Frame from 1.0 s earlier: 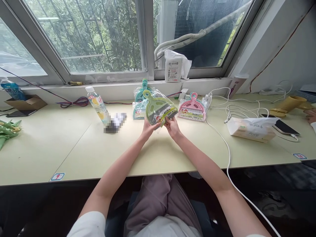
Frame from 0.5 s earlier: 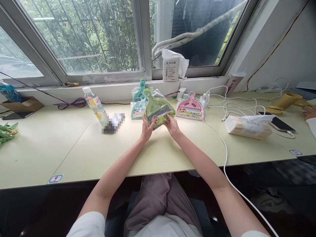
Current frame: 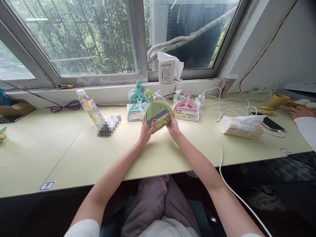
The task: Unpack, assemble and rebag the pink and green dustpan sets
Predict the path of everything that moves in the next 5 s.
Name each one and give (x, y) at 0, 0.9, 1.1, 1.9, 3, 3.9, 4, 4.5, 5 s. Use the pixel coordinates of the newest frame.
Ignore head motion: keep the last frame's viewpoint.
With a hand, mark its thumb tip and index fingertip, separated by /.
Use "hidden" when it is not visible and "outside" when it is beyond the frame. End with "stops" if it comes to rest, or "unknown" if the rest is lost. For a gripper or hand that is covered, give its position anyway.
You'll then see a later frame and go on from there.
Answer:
right hand: (169, 113)/(168, 114) (161, 119)/(164, 112) (162, 118)/(166, 111) (160, 119)/(164, 113) (159, 120)/(162, 115) (158, 120)/(160, 115) stops

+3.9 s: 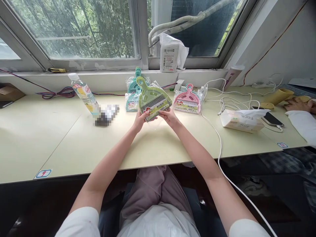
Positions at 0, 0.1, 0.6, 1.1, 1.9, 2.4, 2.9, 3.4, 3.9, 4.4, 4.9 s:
bagged green dustpan and brush set: (154, 101) (154, 101) (154, 101) (154, 101) (156, 100) (154, 102) (147, 104) (152, 108) (154, 109) (156, 104) (154, 105)
right hand: (158, 111)/(160, 106) (158, 111)/(160, 106) (157, 111)/(159, 108) (157, 111)/(159, 108) (160, 109)/(164, 105) (161, 108)/(162, 108) (165, 107)/(161, 105) (167, 106)/(166, 107) (166, 108)/(166, 102) (168, 106)/(169, 102) (159, 111)/(168, 99)

